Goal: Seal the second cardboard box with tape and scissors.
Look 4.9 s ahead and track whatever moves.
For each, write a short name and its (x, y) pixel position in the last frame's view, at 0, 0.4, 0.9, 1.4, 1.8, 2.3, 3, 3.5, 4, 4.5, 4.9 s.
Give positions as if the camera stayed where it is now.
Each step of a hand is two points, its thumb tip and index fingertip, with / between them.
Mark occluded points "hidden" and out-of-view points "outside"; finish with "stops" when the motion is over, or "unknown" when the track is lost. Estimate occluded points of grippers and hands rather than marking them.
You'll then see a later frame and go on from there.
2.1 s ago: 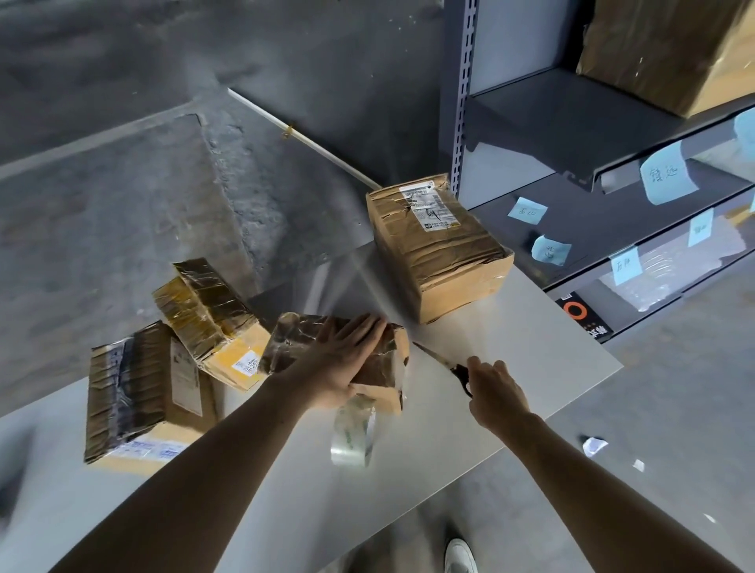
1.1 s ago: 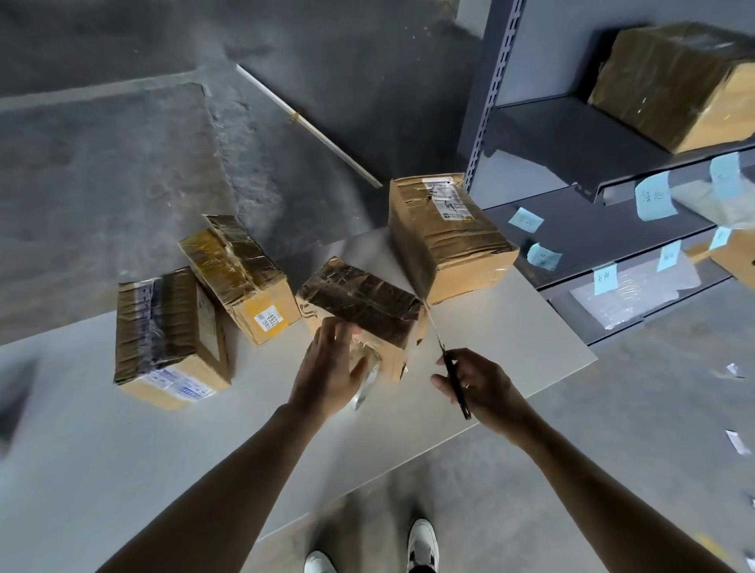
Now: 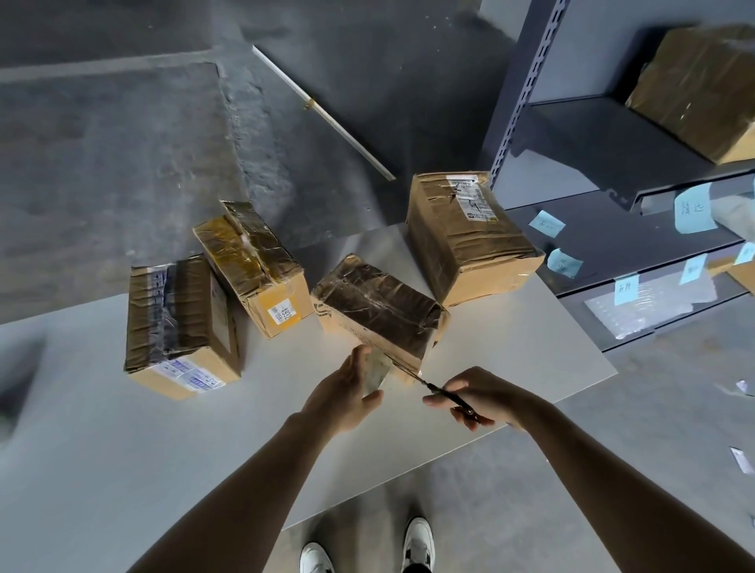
roll of clear tape: (374, 370) (374, 367) (373, 373) (371, 374) (372, 377) (368, 385) (356, 404) (355, 396) (348, 398) (364, 397) (391, 390)
black-handled scissors: (434, 389) (433, 384) (417, 375) (413, 371) (414, 369) (418, 374) (410, 401) (413, 417) stops
left hand: (385, 387)/(370, 343) (387, 383)/(369, 335) (386, 386)/(368, 343) (383, 390)/(368, 353) (385, 351)/(367, 347) (382, 355)/(369, 347) (359, 375)/(354, 371) (341, 358)/(336, 355) (332, 345)/(321, 333) (339, 317)/(331, 308) (329, 280)/(327, 270)
right hand: (422, 396)/(440, 413) (425, 393)/(433, 407) (406, 380)/(417, 392) (404, 379)/(414, 388) (404, 378)/(416, 387) (412, 389)/(423, 388) (426, 411)/(421, 400) (351, 402)/(363, 403) (347, 370)/(352, 399) (350, 351)/(359, 340) (385, 343)/(386, 346)

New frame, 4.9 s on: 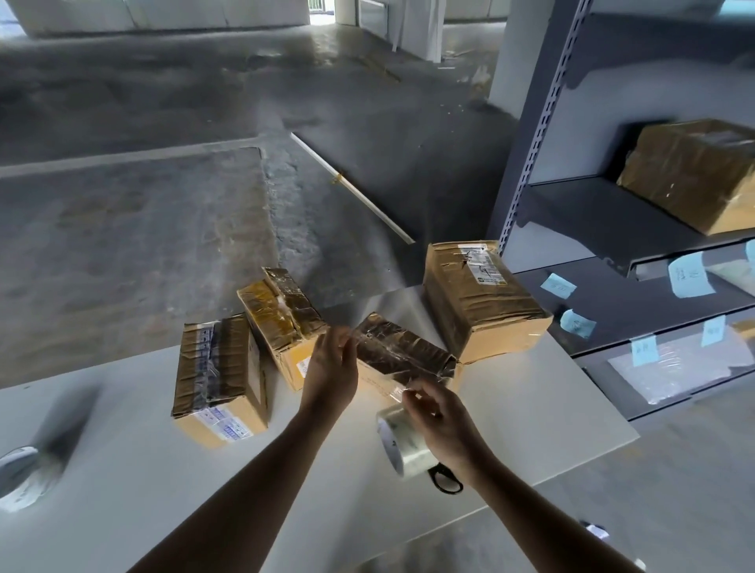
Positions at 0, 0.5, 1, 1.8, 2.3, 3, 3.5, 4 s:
small cardboard box with dark brown tape: (405, 356) (395, 372) (404, 374) (386, 406) stops
roll of clear tape: (407, 439) (468, 375) (494, 362) (422, 367) (389, 356) (365, 352) (371, 361) (373, 360)
left hand: (353, 337)/(352, 328) (422, 339)/(409, 318) (448, 366)/(422, 338) (409, 315)/(390, 285) (342, 310)/(344, 310) (303, 377)/(302, 381) (302, 393)/(306, 396) (332, 394)/(338, 397)
right hand: (402, 395)/(402, 398) (474, 329)/(470, 332) (494, 318)/(493, 321) (410, 323)/(412, 331) (382, 322)/(402, 351) (333, 334)/(359, 340) (335, 352)/(361, 349) (339, 350)/(361, 351)

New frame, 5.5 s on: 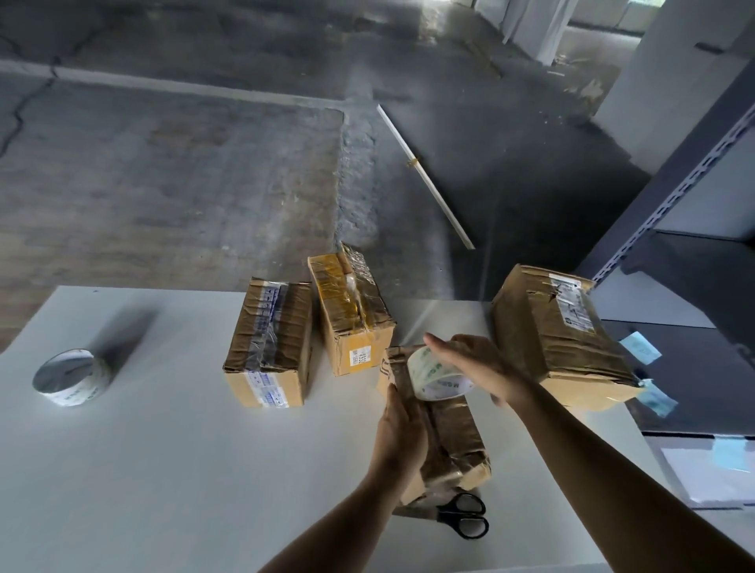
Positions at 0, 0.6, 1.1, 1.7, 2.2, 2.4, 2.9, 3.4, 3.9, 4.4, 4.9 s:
small cardboard box with dark brown tape: (439, 425) (408, 423) (410, 419) (415, 422) (415, 416) (412, 419) (420, 419) (419, 420) (442, 422) (442, 419) (463, 431)
roll of clear tape: (439, 373) (430, 371) (475, 373) (485, 393) (483, 389) (485, 398) (482, 410) (475, 412) (499, 413) (508, 441) (515, 428)
left hand: (410, 385)/(417, 380) (407, 384)/(396, 365) (409, 393)/(393, 346) (452, 413)/(413, 351) (451, 416)/(398, 355) (449, 413)/(396, 351) (456, 414)/(407, 351) (453, 423)/(433, 357) (468, 419)/(458, 360) (459, 410)/(449, 354) (464, 408)/(450, 359)
right hand: (425, 338)/(438, 359) (429, 337)/(432, 368) (447, 335)/(474, 359) (459, 350)/(480, 379) (456, 350)/(483, 377) (458, 358)/(488, 387) (460, 371)/(485, 400) (463, 375)/(478, 405) (497, 370)/(501, 408) (485, 399)/(506, 432) (504, 384)/(517, 419)

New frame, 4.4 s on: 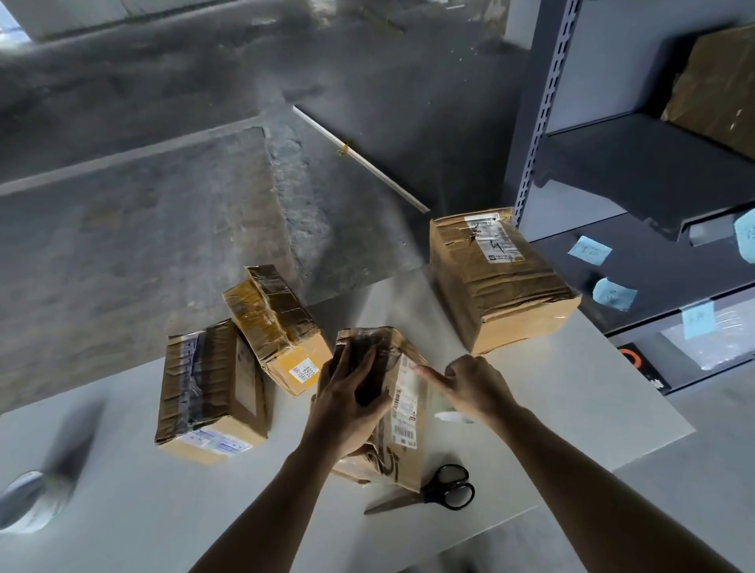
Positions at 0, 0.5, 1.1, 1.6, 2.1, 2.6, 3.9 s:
small cardboard box with dark brown tape: (375, 409) (390, 416) (376, 417) (374, 415) (362, 421) stops
roll of clear tape: (454, 403) (457, 387) (422, 380) (408, 379) (369, 382) (432, 385) (437, 402)
left hand: (392, 393)/(373, 339) (389, 392)/(367, 346) (353, 370)/(361, 370) (403, 428)/(343, 354) (379, 412)/(333, 361) (384, 421)/(334, 365) (416, 394)/(363, 343)
right hand: (417, 371)/(454, 392) (433, 349)/(458, 377) (403, 344)/(438, 371) (384, 343)/(422, 371) (356, 351)/(384, 381) (395, 356)/(432, 376) (417, 375)/(452, 396)

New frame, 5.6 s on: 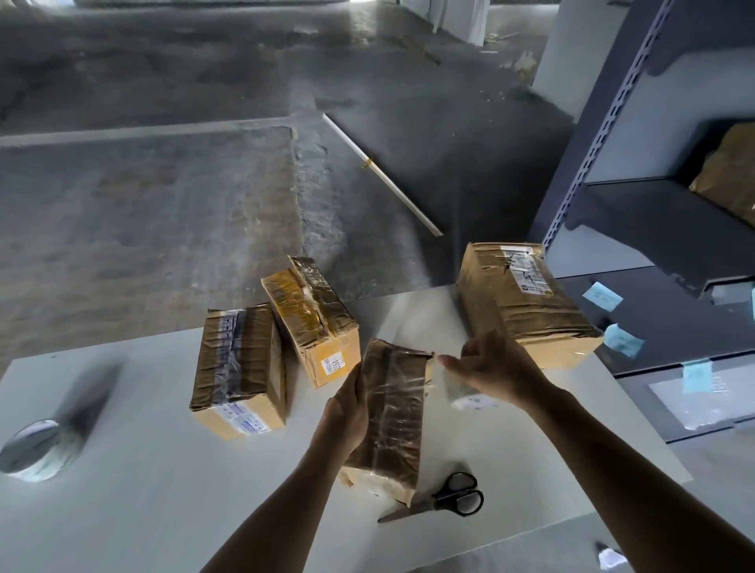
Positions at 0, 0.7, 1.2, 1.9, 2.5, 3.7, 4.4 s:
small cardboard box with dark brown tape: (389, 419) (401, 420) (396, 411) (405, 393) (418, 378) stops
roll of clear tape: (472, 386) (453, 420) (465, 431) (460, 453) (439, 452) (428, 455) (405, 443)
black-handled scissors: (436, 502) (436, 502) (436, 502) (436, 502) (436, 502) (436, 500) (453, 494)
left hand: (376, 404)/(366, 373) (441, 429)/(380, 353) (433, 406)/(394, 347) (427, 405)/(421, 341) (450, 396)/(457, 338) (437, 442)/(422, 414) (413, 438)/(404, 407)
right hand: (436, 353)/(469, 380) (435, 391)/(452, 411) (436, 392)/(473, 419) (457, 420)/(472, 445) (447, 424)/(442, 431) (465, 489)/(456, 478) (479, 497)/(465, 483)

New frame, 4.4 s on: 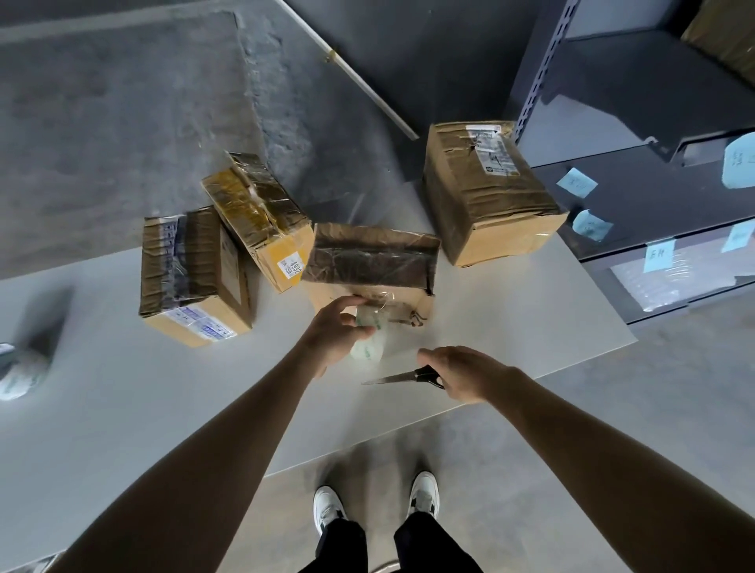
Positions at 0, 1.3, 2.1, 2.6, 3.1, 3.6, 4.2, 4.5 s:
roll of clear tape: (368, 334) (367, 339) (370, 334) (369, 336) (360, 342) (353, 355) (345, 357) (357, 359)
black-handled scissors: (418, 376) (423, 327) (420, 318) (418, 318) (411, 321) (403, 336) (400, 358) (390, 356)
left hand: (374, 328)/(366, 302) (374, 332)/(361, 304) (375, 339)/(365, 308) (378, 312)/(362, 303) (369, 324)/(350, 308) (353, 330)/(348, 329) (340, 336)/(339, 328) (339, 330)/(336, 322)
right hand: (441, 375)/(428, 365) (423, 345)/(431, 337) (423, 337)/(429, 331) (423, 338)/(428, 327) (413, 341)/(421, 334) (419, 353)/(415, 344) (415, 367)/(417, 357) (391, 346)/(394, 348)

